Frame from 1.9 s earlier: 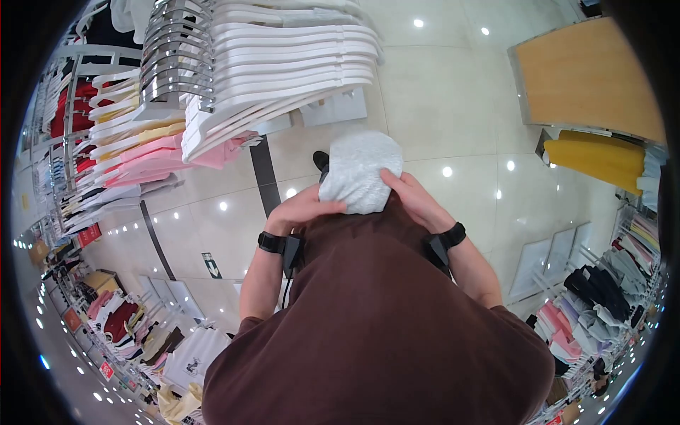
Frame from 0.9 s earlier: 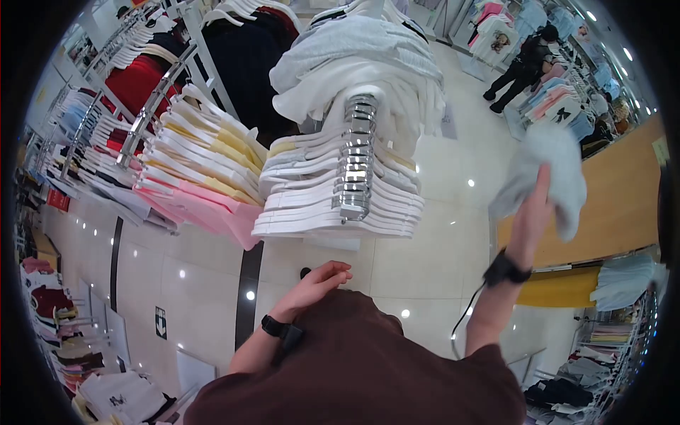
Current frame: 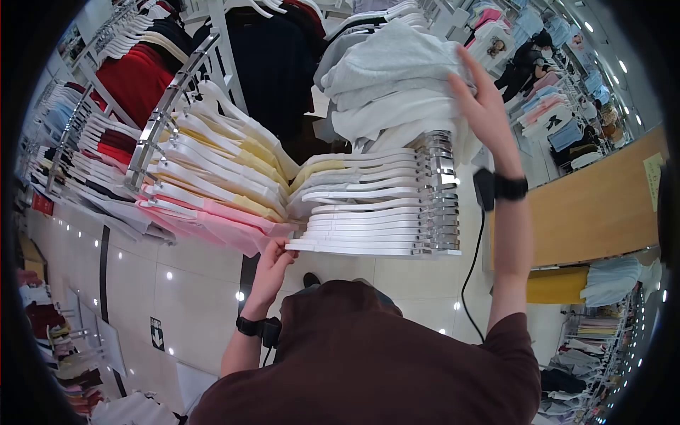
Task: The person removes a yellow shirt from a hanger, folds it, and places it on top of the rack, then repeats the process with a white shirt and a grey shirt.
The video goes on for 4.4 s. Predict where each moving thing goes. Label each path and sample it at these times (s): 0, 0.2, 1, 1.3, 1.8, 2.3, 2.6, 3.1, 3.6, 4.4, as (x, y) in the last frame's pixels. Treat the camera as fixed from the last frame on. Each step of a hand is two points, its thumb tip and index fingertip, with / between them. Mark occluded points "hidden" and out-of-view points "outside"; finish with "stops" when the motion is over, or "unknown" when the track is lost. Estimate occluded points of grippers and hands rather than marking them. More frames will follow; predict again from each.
light grey shirt: (324, 197) (324, 197) (324, 197) (324, 197) (324, 197) (324, 197) (335, 192) (344, 183) (344, 181) (355, 195)
bunch of empty white hangers: (372, 232) (372, 231) (377, 237) (377, 243) (371, 259) (377, 238) (387, 238) (382, 239) (377, 230) (377, 230)
left hand: (292, 255)/(295, 244) (286, 247)/(287, 232) (336, 210)/(335, 196) (336, 217)/(336, 202) (337, 241)/(336, 221) (354, 218)/(359, 200) (373, 225)/(380, 204) (385, 225)/(392, 204) (324, 190)/(325, 181) (352, 191)/(353, 185)
right hand: (458, 77)/(462, 52) (496, 156)/(493, 137) (439, 222)/(438, 219) (435, 230)/(435, 228) (437, 242)/(434, 238) (431, 205)/(415, 199) (425, 189)/(404, 181) (426, 178)/(406, 170) (453, 211)/(451, 212) (446, 214)/(430, 214)

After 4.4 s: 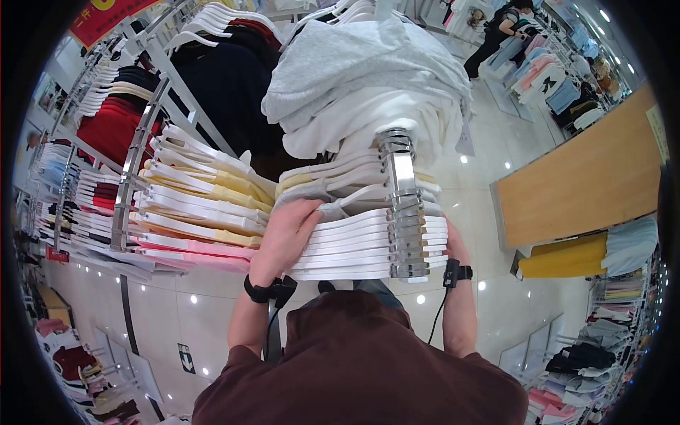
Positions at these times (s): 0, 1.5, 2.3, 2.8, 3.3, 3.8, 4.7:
light grey shirt: (340, 205) (347, 282) (336, 300) (354, 295) (412, 301) (429, 309) (448, 318)
left hand: (318, 213)/(319, 204) (292, 288)/(295, 289) (302, 312)/(300, 312) (345, 313)/(340, 311) (414, 321)/(409, 314) (431, 337)/(438, 320) (465, 335)/(465, 310)
right hand: (439, 210)/(422, 212) (412, 278)/(408, 264) (382, 302)/(381, 301) (380, 309)/(387, 311) (423, 315)/(414, 313) (448, 326)/(437, 319) (437, 339)/(426, 317)

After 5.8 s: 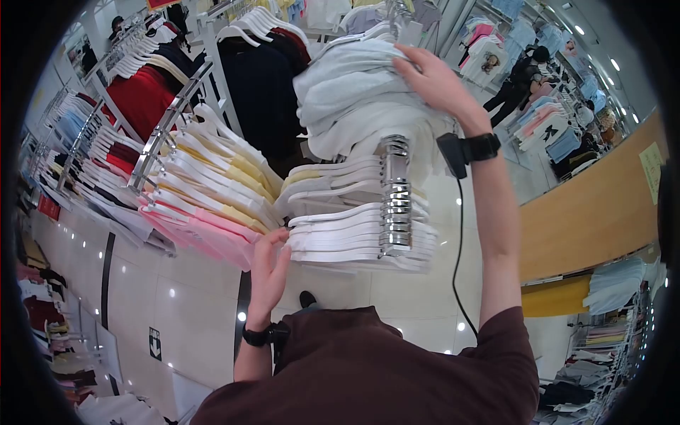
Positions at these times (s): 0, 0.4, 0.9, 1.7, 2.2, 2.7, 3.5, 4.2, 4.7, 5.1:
light grey shirt: (324, 200) (324, 200) (335, 202) (332, 201) (340, 203) (376, 279) (371, 297) (401, 302) (404, 314) (412, 307)
left hand: (289, 248)/(287, 233) (290, 215)/(292, 199) (293, 197)/(294, 187) (310, 197)/(311, 195) (323, 202)/(323, 199) (299, 232)/(305, 232) (345, 290)/(347, 292) (411, 336)/(414, 320) (406, 325)/(409, 302) (423, 302)/(425, 301)
right hand: (397, 65)/(398, 49) (440, 151)/(445, 130) (428, 211)/(427, 209) (428, 214)/(414, 214) (417, 243)/(406, 239) (393, 262)/(385, 254) (407, 294)/(395, 302) (416, 308)/(405, 313) (439, 308)/(441, 298) (413, 346)/(412, 313)

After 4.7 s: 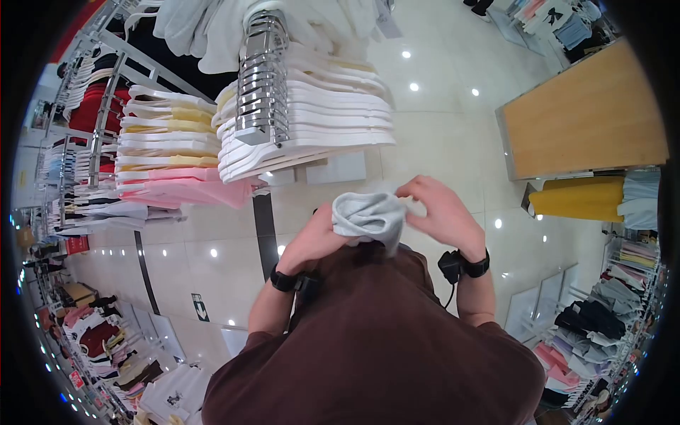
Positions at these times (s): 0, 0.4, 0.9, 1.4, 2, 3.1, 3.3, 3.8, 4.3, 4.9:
light grey shirt: (369, 219) (377, 209) (442, 184) hidden outside outside stops
pale grey shirt: (247, 103) (247, 103) (247, 103) (247, 103) (247, 103) (247, 103) (247, 103) (247, 103) (247, 103) (264, 105)
bunch of empty white hangers: (306, 127) (306, 127) (306, 127) (306, 127) (306, 127) (288, 148) (286, 153) (285, 140) stops
left hand: (363, 234)/(367, 203) (367, 201)/(385, 199) (312, 225)/(327, 192) (232, 203)/(248, 183) (188, 161)/(199, 149) (230, 126)/(231, 126) (228, 130)/(226, 123) (233, 119)/(238, 110) (221, 121)/(219, 109) (221, 120)/(224, 115)
right hand: (405, 207)/(406, 194) (381, 261)/(380, 217) (479, 178)/(468, 155) unknown

